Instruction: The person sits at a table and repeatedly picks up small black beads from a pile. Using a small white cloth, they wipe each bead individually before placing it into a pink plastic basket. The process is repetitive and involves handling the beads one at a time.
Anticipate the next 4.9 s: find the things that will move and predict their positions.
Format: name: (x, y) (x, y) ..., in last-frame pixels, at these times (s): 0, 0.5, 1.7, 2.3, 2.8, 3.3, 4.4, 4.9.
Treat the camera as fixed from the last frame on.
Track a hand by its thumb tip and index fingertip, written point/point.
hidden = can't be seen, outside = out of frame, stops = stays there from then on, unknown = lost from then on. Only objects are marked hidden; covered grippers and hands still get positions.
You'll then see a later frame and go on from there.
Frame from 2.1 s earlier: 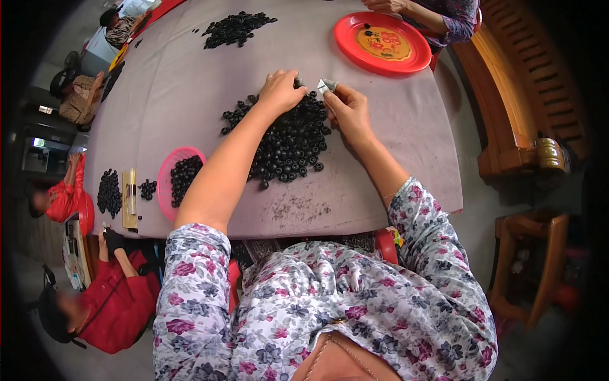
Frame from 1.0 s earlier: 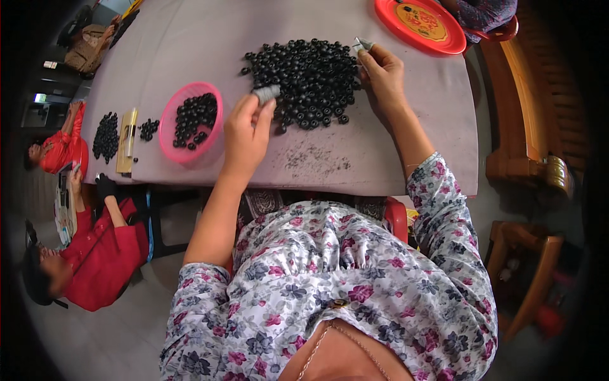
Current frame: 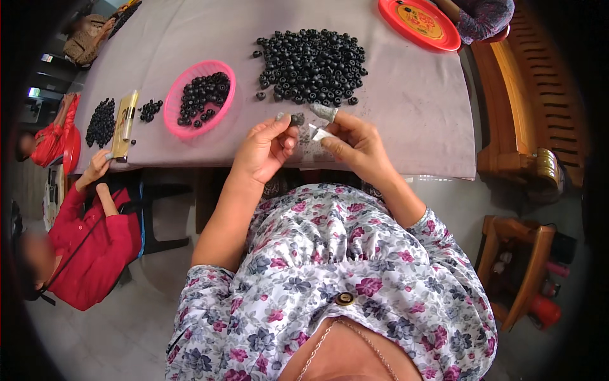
small silver metal blade: (320, 134) (310, 154) (316, 155) stops
small black bead: (296, 120) (298, 144) (302, 148) stops
left hand: (285, 116)/(287, 124) (285, 138)/(292, 145) (289, 143)/(298, 155) (292, 143)/(305, 149) stops
right hand: (324, 140)/(321, 126) (314, 158)/(307, 146) (322, 158)/(317, 160) (322, 151)/(310, 148) (324, 156)/(316, 153) (324, 155)/(311, 149) (323, 155)/(318, 156) (325, 154)/(318, 155)

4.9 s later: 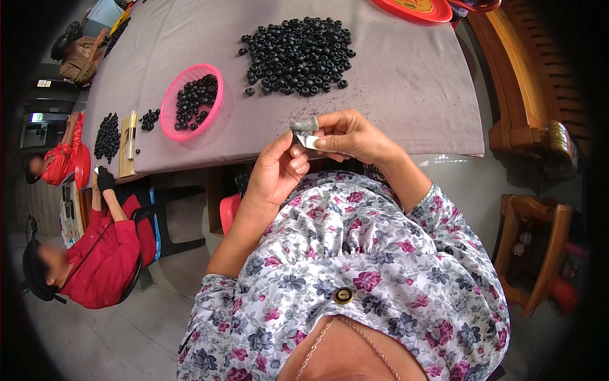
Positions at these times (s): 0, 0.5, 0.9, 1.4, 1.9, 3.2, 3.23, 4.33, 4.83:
small black bead: (249, 91) (249, 91) (249, 91) (249, 91) (249, 91) (258, 93) (258, 93) (263, 99) (299, 118)
left hand: (285, 133)/(297, 138) (284, 133)/(295, 138) (286, 133)/(299, 137) (286, 134)/(295, 142) (196, 99)/(193, 100) (265, 97)/(250, 99) (265, 97)/(250, 99) (269, 101)/(262, 106) (289, 115)/(294, 127)
right hand: (316, 141)/(310, 143) (316, 142)/(314, 145) (317, 140)/(312, 144) (317, 142)/(309, 142) (318, 141)/(312, 144) (316, 138)/(317, 146) (316, 138)/(318, 146) (317, 140)/(306, 138) (318, 133)/(301, 115)

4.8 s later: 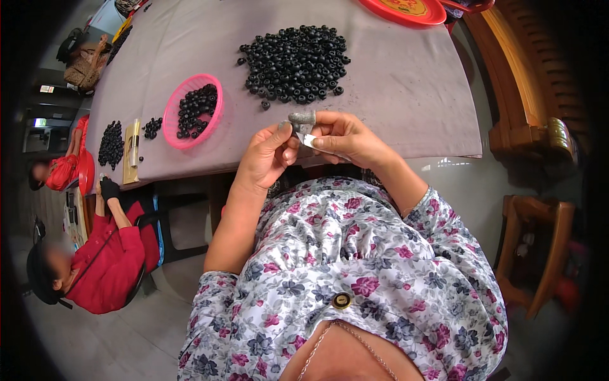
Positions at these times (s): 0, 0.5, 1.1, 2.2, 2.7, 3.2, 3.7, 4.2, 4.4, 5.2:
small black bead: (295, 127) (295, 131) (295, 136) (296, 134) (284, 133) hidden hidden hidden hidden hidden
small black bead: (265, 105) (265, 105) (265, 105) (265, 105) (265, 105) (265, 105) (270, 105) (292, 123) (294, 126) (295, 130)
left hand: (285, 123)/(291, 135) (285, 128)/(294, 135) (285, 132)/(295, 139) (284, 129)/(296, 135) (273, 130)/(278, 133) (251, 103)/(243, 103) (274, 108)/(269, 114) (279, 118)/(284, 129) (281, 120)/(287, 131) (285, 124)/(292, 131)
right hand: (314, 140)/(297, 124) (315, 140)/(300, 132) (314, 143)/(303, 141) (315, 140)/(311, 142) (315, 138)/(307, 139) (315, 136)/(314, 143) (314, 137)/(304, 134) (313, 140)/(298, 121) (314, 139)/(297, 122) (314, 136)/(300, 132)

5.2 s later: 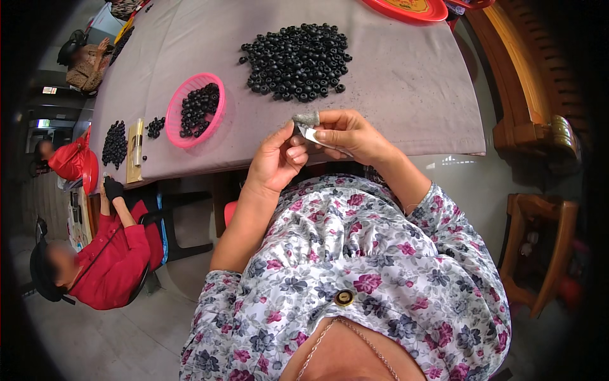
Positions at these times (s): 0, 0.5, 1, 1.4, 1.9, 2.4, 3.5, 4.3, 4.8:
small black bead: (297, 127) (299, 125) (299, 125) (245, 114) hidden hidden hidden hidden hidden
small black bead: hidden hidden hidden hidden (262, 88) (266, 103) (296, 126) stops
left hand: (287, 122)/(294, 128) (287, 121)/(293, 127) (289, 120)/(294, 126) (239, 112)/(238, 113) (256, 88)/(250, 83) (265, 106)/(252, 105) (288, 125)/(293, 131) stops

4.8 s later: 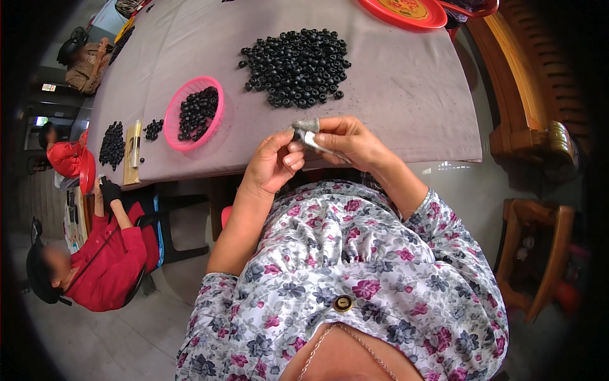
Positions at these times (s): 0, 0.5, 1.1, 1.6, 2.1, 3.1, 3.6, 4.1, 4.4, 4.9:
small black bead: hidden hidden hidden hidden hidden (276, 100) (269, 103) (267, 104) (269, 106) (280, 117)
left hand: (285, 131)/(293, 136) (285, 130)/(295, 134) (287, 133)/(297, 136) (288, 132)/(295, 136) (289, 133)/(299, 134) (275, 104)/(266, 99) (270, 109)/(261, 106) (273, 110)/(262, 106) (280, 110)/(262, 107) (274, 113)/(279, 117)
right hand: (316, 137)/(301, 134) (316, 140)/(300, 132) (316, 141)/(300, 134) (317, 139)/(302, 134) (318, 140)/(304, 135) (317, 139)/(310, 143) (316, 139)/(309, 143) (316, 138)/(311, 143) (316, 138)/(308, 141) (315, 136)/(300, 127)

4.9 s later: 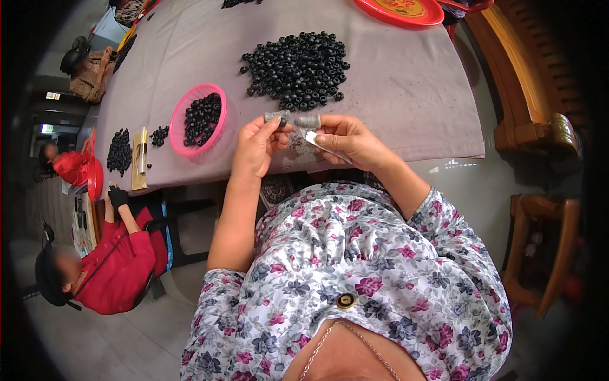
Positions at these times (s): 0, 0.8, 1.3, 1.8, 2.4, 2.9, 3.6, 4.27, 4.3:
small silver metal blade: (312, 138) (309, 143) (309, 148) (310, 147) (311, 147) (311, 146) (316, 139) (325, 136) (325, 135)
small black bead: (283, 121) (298, 135) (297, 141) (298, 142) (297, 139) (297, 140) (301, 136) hidden hidden
left hand: (276, 117)/(282, 121) (288, 133)/(295, 138) (287, 137)/(296, 144) (288, 137)/(297, 144) (287, 134)/(297, 140) (287, 135)/(296, 141) (289, 135)/(295, 137) (255, 98)/(245, 90) (262, 94)/(250, 84)
right hand: (316, 138)/(301, 130) (315, 145)/(299, 129) (315, 146)/(304, 145) (315, 145)/(303, 143) (317, 144)/(305, 140) (316, 143)/(303, 141) (320, 135)/(304, 131) (326, 129)/(318, 132) (325, 129)/(317, 132)

